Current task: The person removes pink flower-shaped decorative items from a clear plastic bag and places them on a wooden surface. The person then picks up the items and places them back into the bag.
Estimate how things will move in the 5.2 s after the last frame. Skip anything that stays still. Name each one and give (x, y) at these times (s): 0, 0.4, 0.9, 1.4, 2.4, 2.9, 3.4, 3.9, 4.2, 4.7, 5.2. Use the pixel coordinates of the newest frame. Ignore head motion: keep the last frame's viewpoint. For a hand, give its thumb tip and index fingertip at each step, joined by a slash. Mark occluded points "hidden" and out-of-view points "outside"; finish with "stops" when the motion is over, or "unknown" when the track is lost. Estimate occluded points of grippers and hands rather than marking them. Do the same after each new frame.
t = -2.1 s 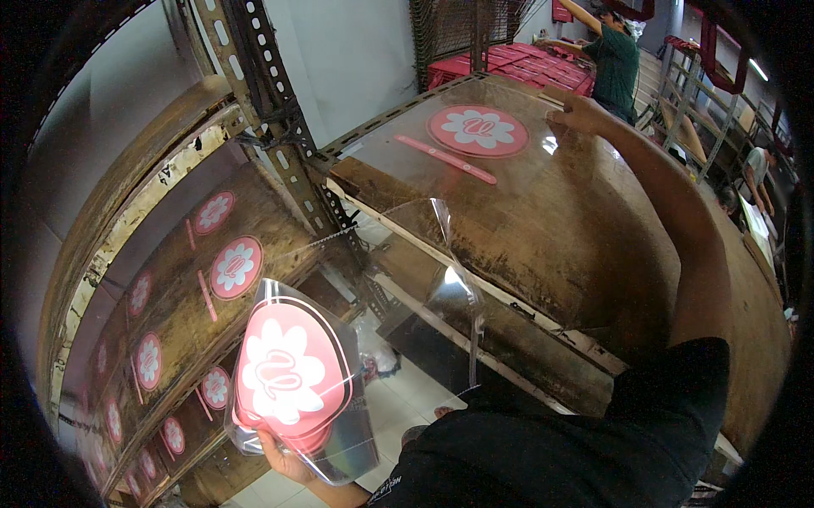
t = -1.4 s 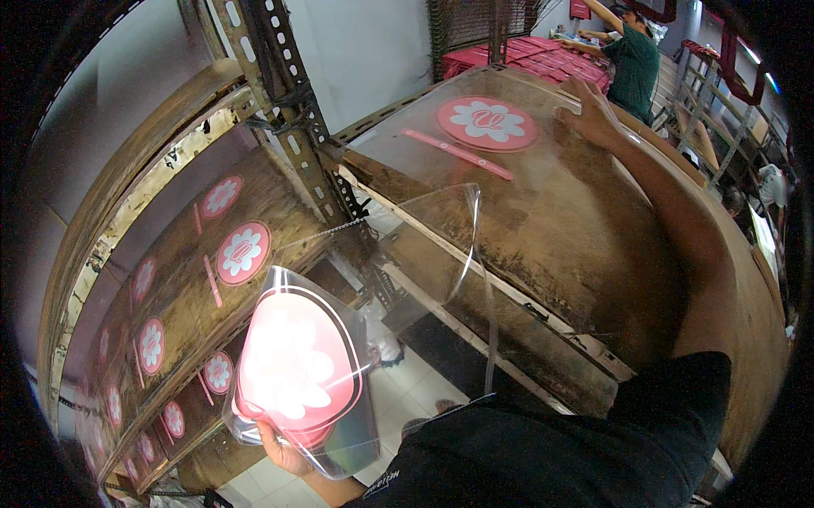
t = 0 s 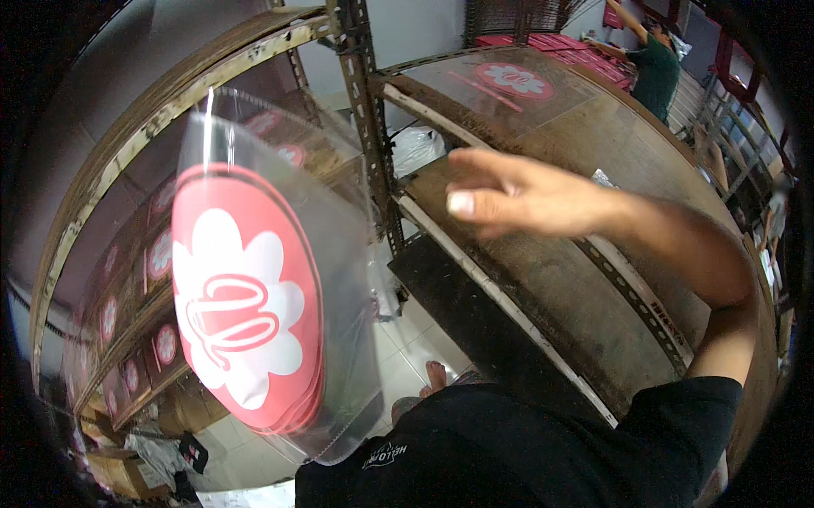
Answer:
stack of clear plastic bags with pink flower logo: (261, 298) (267, 323) (195, 382) (330, 300) (444, 334) (406, 356) (423, 338) (437, 338) (436, 352) (424, 374) (401, 414)
clear plastic bag with pink flower logo: hidden hidden hidden (338, 292) (619, 183) (620, 167) (672, 175) (685, 181) (688, 186) (675, 188) (690, 360)
left hand: (235, 390)/(234, 357) (228, 419)/(223, 381) (226, 428)/(222, 388) (273, 427)/(275, 377) (388, 375)/(389, 330) (376, 384)/(369, 347) (391, 366)/(387, 333) (402, 369)/(400, 336) (399, 383)/(396, 349) (383, 409)/(380, 375) (386, 447)/(385, 410)
right hand: (458, 199)/(460, 161) (430, 295)/(447, 233) (386, 356)/(387, 326) (546, 198)/(551, 196) (665, 138)/(666, 144) (657, 135)/(660, 137) (639, 181)/(626, 157) (646, 185)/(633, 164) (646, 183)/(634, 165) (638, 179)/(626, 157) (633, 195)/(613, 153)

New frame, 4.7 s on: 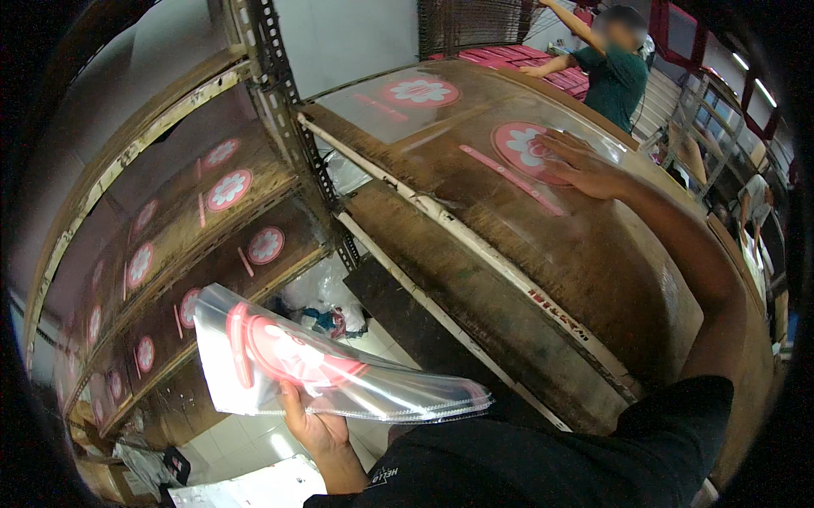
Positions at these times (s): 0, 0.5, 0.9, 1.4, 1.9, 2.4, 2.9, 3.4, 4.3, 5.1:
stack of clear plastic bags with pink flower logo: (318, 362) (287, 391) (263, 472) (284, 431) (311, 423) (419, 449) (442, 453) (465, 438) (489, 430) (430, 453)
clear plastic bag with pink flower logo: (533, 151) (552, 184) stops
clear plastic bag with pink flower logo: hidden hidden hidden hidden (280, 494) (472, 352) (538, 336) (611, 311) (626, 303) (671, 284)
clear plastic bag with pink flower logo: hidden hidden hidden hidden hidden hidden hidden hidden (544, 381) (441, 437)
left hand: (279, 389)/(280, 360) (274, 420)/(277, 388) (262, 507)/(246, 464) (251, 496)/(244, 453) (240, 502)/(247, 461) (327, 507)/(347, 469) (372, 503)/(385, 463) (398, 488)/(426, 448) (394, 484)/(402, 456) outside/(319, 485)
right hand: (545, 164)/(533, 146) (495, 172)/(475, 137) (355, 394)/(384, 376) (359, 328)/(366, 299) (510, 360)/(500, 311) (724, 233)/(713, 231) (703, 263)/(696, 258) (716, 244)/(713, 248) (714, 241)/(713, 237) (686, 223)/(685, 185)

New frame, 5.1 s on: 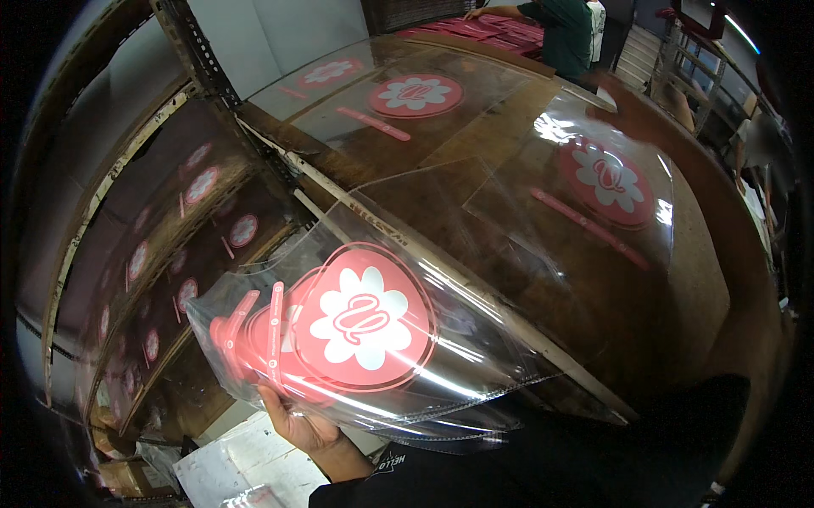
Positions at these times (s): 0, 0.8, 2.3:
stack of clear plastic bags with pink flower logo: (356, 330) (350, 336) (337, 423)
clear plastic bag with pink flower logo: (607, 180) (570, 181) (598, 180)
clear plastic bag with pink flower logo: (365, 315) (358, 320) (650, 374)
left hand: (258, 386)/(261, 353) (252, 393)/(258, 357) (295, 424)/(307, 396)
right hand: (599, 113)/(592, 80) (562, 217)/(541, 167) (776, 291)/(770, 277)

